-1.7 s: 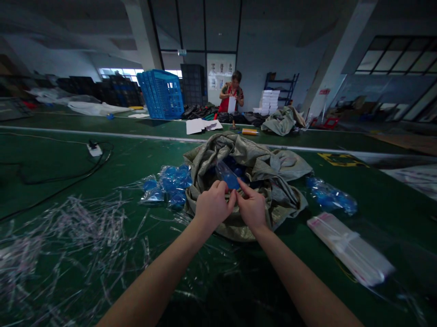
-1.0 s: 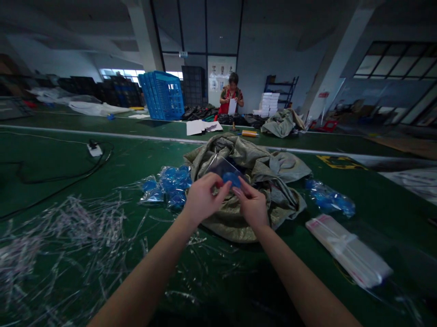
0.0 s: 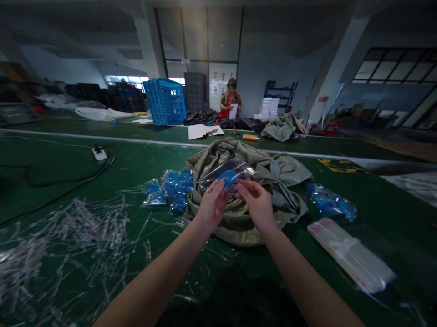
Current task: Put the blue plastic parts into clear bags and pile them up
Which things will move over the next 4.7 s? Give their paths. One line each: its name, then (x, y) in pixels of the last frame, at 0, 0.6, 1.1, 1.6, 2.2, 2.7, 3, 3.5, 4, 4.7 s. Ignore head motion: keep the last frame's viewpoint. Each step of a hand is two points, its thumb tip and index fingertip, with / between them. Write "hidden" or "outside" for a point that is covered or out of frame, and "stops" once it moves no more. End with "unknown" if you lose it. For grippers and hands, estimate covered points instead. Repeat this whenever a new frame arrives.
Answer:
blue plastic part: (229, 178) (233, 190) (229, 198) (228, 203) (234, 199) (242, 195) (248, 193) (231, 208) (223, 216) (226, 213)
clear plastic bag: (229, 175) (233, 183) (230, 191) (229, 194) (231, 191) (240, 185) (246, 183) (227, 199) (221, 208) (224, 205)
left hand: (224, 181)/(226, 180) (224, 182)/(223, 179) (225, 185)/(226, 185) (225, 186)/(226, 184) (217, 185)/(220, 185) (249, 215)/(248, 209) (226, 221)/(230, 220) (207, 189)/(211, 174) (224, 189)/(225, 194) (219, 191)/(222, 187)
right hand: (239, 186)/(239, 183) (241, 186)/(242, 189) (237, 193)/(238, 195) (236, 197)/(236, 198) (243, 185)/(247, 188) (253, 180)/(256, 183) (258, 179)/(262, 181) (235, 192)/(239, 194) (227, 202)/(227, 199) (232, 197)/(230, 197)

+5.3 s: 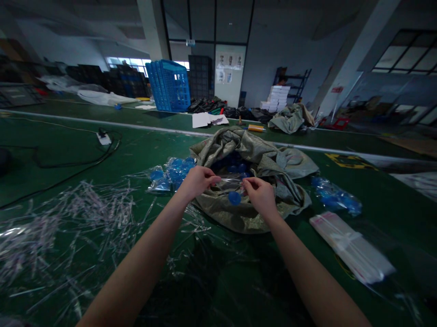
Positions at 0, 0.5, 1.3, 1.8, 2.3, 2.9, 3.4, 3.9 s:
blue plastic part: (234, 198) (238, 197) (226, 202) (226, 199) (233, 200) (232, 203) (231, 204) (246, 193)
clear plastic bag: (231, 190) (235, 190) (228, 194) (229, 193) (232, 190) (232, 197) (230, 197) (244, 181)
left hand: (221, 177)/(216, 184) (211, 195)/(217, 177) (225, 179)/(225, 185) (222, 177)/(221, 180) (221, 176)/(219, 177) (235, 183)/(234, 184) (225, 174)/(226, 175) (187, 164)/(181, 161)
right hand: (244, 180)/(242, 182) (245, 180)/(243, 183) (243, 182)/(242, 184) (242, 182)/(242, 185) (242, 180)/(241, 180) (237, 185)/(232, 183) (236, 185)/(232, 185) (260, 170)/(257, 169)

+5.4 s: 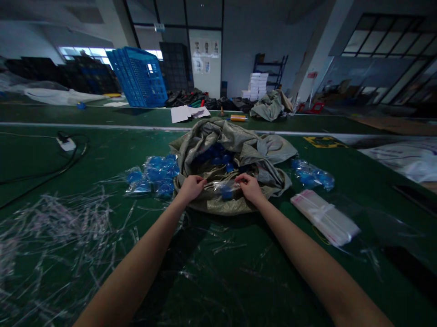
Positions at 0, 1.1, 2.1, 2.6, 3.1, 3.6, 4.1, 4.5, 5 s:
blue plastic part: (227, 193) (225, 194) (214, 179) hidden hidden hidden hidden hidden hidden
clear plastic bag: (224, 189) (225, 192) (215, 176) hidden hidden hidden hidden hidden hidden
blue plastic part: hidden hidden hidden hidden (230, 164) (232, 180) (223, 193) stops
clear plastic bag: hidden hidden hidden hidden hidden (308, 201) (296, 207) (302, 192) (227, 183)
left hand: (207, 182)/(207, 185) (217, 194)/(212, 198) (206, 174)/(202, 177) unknown
right hand: (239, 183)/(235, 182) (234, 193)/(237, 181) (233, 188)/(234, 182) (297, 206)/(300, 202) (312, 207)/(308, 210) (313, 193)/(312, 195) (284, 191)/(285, 192) (295, 183)/(298, 185) (233, 178)/(238, 175)

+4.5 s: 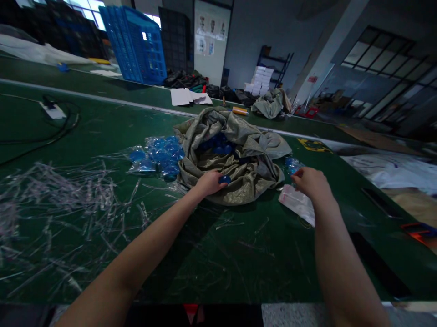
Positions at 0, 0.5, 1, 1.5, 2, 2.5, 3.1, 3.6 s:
blue plastic part: (225, 180) (225, 179) (225, 179) (225, 179) (225, 179) (225, 179) (226, 180) (228, 157)
clear plastic bag: (295, 184) (236, 169) (231, 164) (229, 171) (233, 162) (230, 163) (213, 147) (220, 152)
left hand: (227, 184)/(222, 180) (232, 166)/(232, 169) (226, 160)/(227, 161) (232, 169)/(224, 169) (227, 162)/(225, 165) (223, 158)/(221, 162) (211, 155)/(208, 158) (220, 164)/(216, 165)
right hand: (291, 176)/(292, 178) (243, 165)/(247, 164) (238, 158)/(242, 161) (235, 165)/(234, 169) (238, 164)/(239, 169) (238, 166)/(240, 173) (227, 180)/(225, 173) (232, 160)/(234, 159)

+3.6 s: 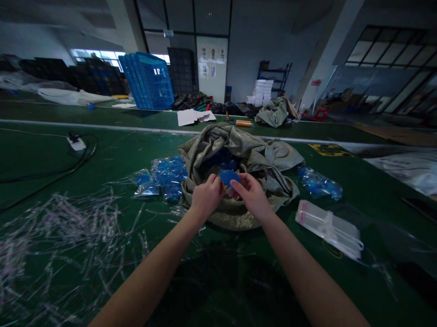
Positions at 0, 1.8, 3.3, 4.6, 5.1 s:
blue plastic part: (229, 178) (229, 180) (229, 181) (234, 185) (221, 184)
clear plastic bag: (222, 171) (220, 167) (225, 173) (234, 173) (227, 177)
left hand: (222, 184)/(219, 184) (236, 193)/(235, 193) (230, 187)/(226, 180) (223, 175)/(223, 172) (221, 173)/(222, 174)

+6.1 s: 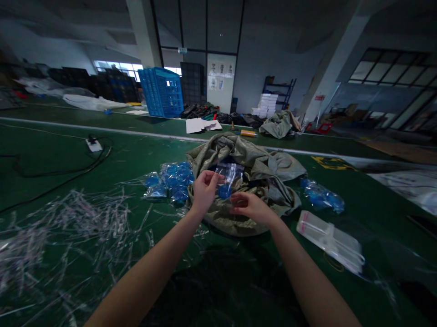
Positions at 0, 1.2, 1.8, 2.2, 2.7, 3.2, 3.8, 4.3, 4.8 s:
blue plastic part: (224, 192) (227, 195) (228, 201) (229, 205) (231, 206) (232, 200) (245, 200) (243, 200) (240, 214)
clear plastic bag: (229, 179) (231, 183) (232, 196) (232, 199) (232, 201) (233, 190) (245, 191) (243, 190) (238, 205)
left hand: (220, 173)/(217, 176) (225, 177)/(222, 179) (222, 185)/(220, 185) (232, 187)/(233, 185) (234, 190)/(234, 189) (193, 164)/(193, 165) (241, 197)/(241, 200) (212, 196)/(214, 193) (220, 201)/(224, 200)
right hand: (231, 209)/(231, 198) (249, 193)/(241, 191) (243, 186)/(242, 187) (237, 190)/(235, 187) (237, 192)/(230, 189) (247, 184)/(244, 183) (253, 182)/(251, 180) (252, 181)/(250, 180) (249, 194)/(247, 192)

